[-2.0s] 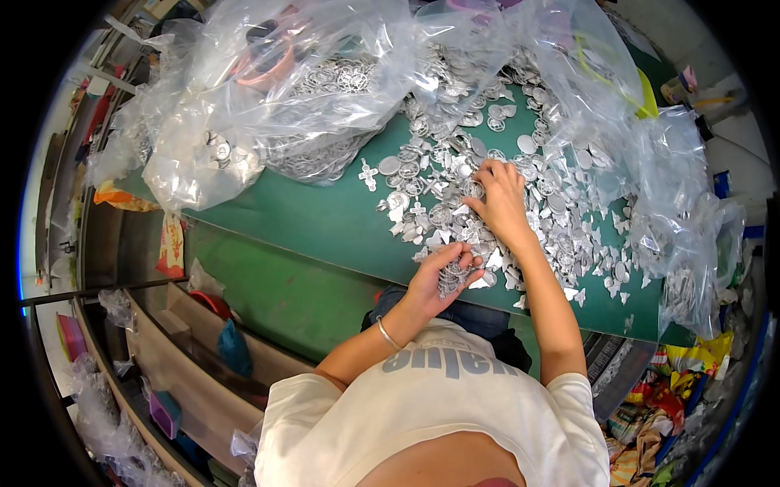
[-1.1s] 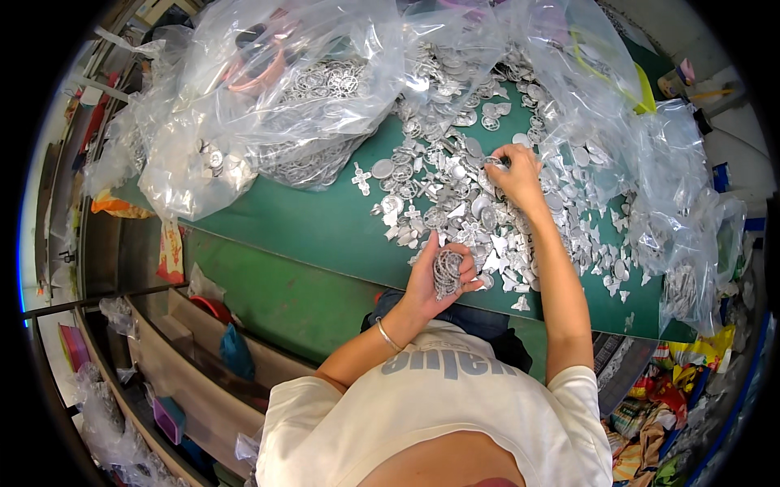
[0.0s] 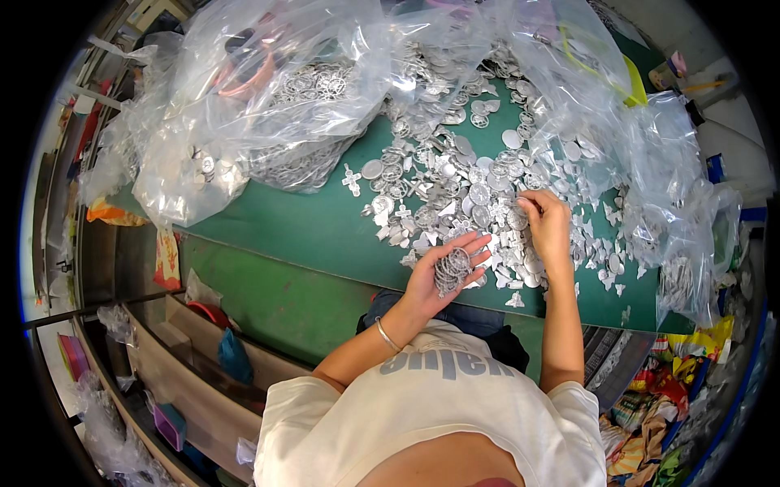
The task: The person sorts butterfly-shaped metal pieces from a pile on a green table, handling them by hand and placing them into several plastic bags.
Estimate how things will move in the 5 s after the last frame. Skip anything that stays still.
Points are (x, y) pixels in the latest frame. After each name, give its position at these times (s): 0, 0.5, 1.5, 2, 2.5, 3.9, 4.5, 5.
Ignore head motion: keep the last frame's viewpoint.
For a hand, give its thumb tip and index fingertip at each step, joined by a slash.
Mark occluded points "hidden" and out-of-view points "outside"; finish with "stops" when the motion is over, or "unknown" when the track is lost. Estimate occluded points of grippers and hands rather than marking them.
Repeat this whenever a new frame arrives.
bunch of openwork metal rings: (452, 269) (459, 276) (467, 269) (468, 278) (480, 280) (480, 271) (471, 276) (474, 278)
openwork round metal pendant: (523, 202) (516, 214) (499, 242) (516, 249) hidden hidden hidden hidden
round silver pendant: hidden hidden hidden hidden hidden (517, 164) (508, 242) hidden
left hand: (451, 244)/(476, 233) (460, 252)/(478, 243) (458, 246)/(478, 232) (463, 255)/(484, 247) (463, 253)/(497, 249) (462, 254)/(494, 239) (463, 254)/(490, 244) (469, 259)/(485, 244)
right hand: (520, 200)/(521, 195) (505, 170)/(509, 155) (494, 249)/(489, 235) (515, 254)/(517, 225) (520, 226)/(532, 213) (509, 178)/(512, 157) (513, 234)/(509, 225) (517, 248)/(522, 227)

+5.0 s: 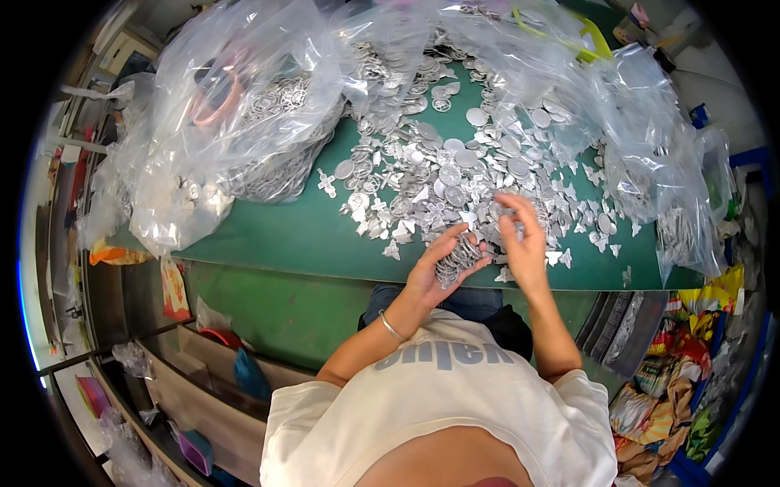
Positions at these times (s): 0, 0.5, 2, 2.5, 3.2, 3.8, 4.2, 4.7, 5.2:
small bunch of openwork pendants: hidden hidden (488, 251) (477, 269) (434, 257) hidden hidden hidden hidden
silver metal disc: hidden hidden hidden hidden hidden (518, 166) (518, 165) (486, 224) hidden
left hand: (448, 240)/(464, 224) (440, 239)/(451, 229) (479, 244)/(496, 248) (478, 248)/(493, 245) (425, 230)/(436, 225) (375, 163)/(385, 147) (464, 245)/(482, 246) (454, 226)/(476, 223) (444, 229)/(463, 228)
right hand: (494, 221)/(496, 200) (435, 270)/(446, 233) (509, 241)/(517, 231) (515, 222)/(524, 215) (494, 214)/(506, 191) (511, 216)/(520, 213) (507, 176)/(515, 166) (496, 207)/(492, 204) (466, 202)/(469, 193)

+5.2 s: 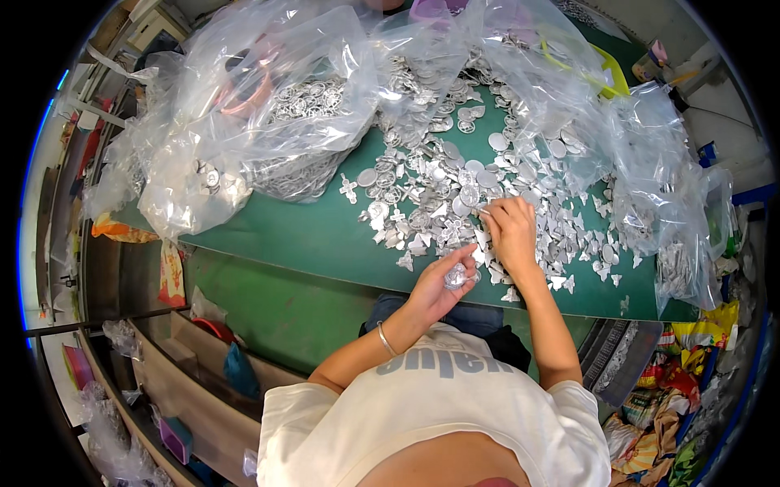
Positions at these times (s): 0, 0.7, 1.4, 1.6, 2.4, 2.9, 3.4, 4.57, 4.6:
stack of silver medallions: (456, 276) (451, 257) (456, 254) (461, 260) (460, 272) (455, 264) (446, 264) (433, 264) (435, 265)
silver metal disc: (486, 179) (486, 179) (473, 224) hidden hidden hidden hidden hidden hidden
silver metal disc: (462, 206) (462, 206) (462, 206) (462, 206) (462, 206) (462, 203) (466, 232) hidden hidden
left hand: (458, 245)/(475, 246) (445, 228)/(464, 225) (458, 223)/(473, 221) (464, 237)/(475, 232) (470, 253)/(478, 240) (454, 242)/(468, 232) (439, 235)/(457, 241) (432, 240)/(445, 248) (432, 239)/(446, 249)
right hand: (481, 222)/(485, 214) (467, 228)/(470, 219) (482, 218)/(480, 216) (490, 182)/(490, 172) (484, 167)/(481, 160) (471, 210)/(470, 194) (470, 227)/(470, 219) (461, 177)/(470, 167) (459, 173)/(469, 163)

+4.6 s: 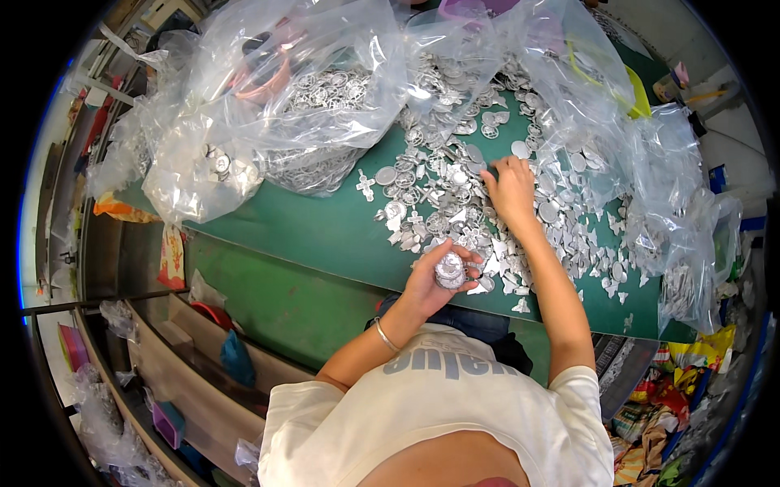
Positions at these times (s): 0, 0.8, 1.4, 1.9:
stack of silver medallions: (450, 270) (444, 257) (451, 257) (399, 214)
silver metal disc: (474, 153) (474, 153) (466, 200) hidden
left hand: (448, 244)/(462, 255) (444, 233)/(452, 224) (452, 240)/(455, 224) (381, 189)/(397, 177)
right hand: (479, 178)/(489, 169) (465, 241)/(463, 233) (478, 193)/(472, 191) (485, 248)/(482, 244)

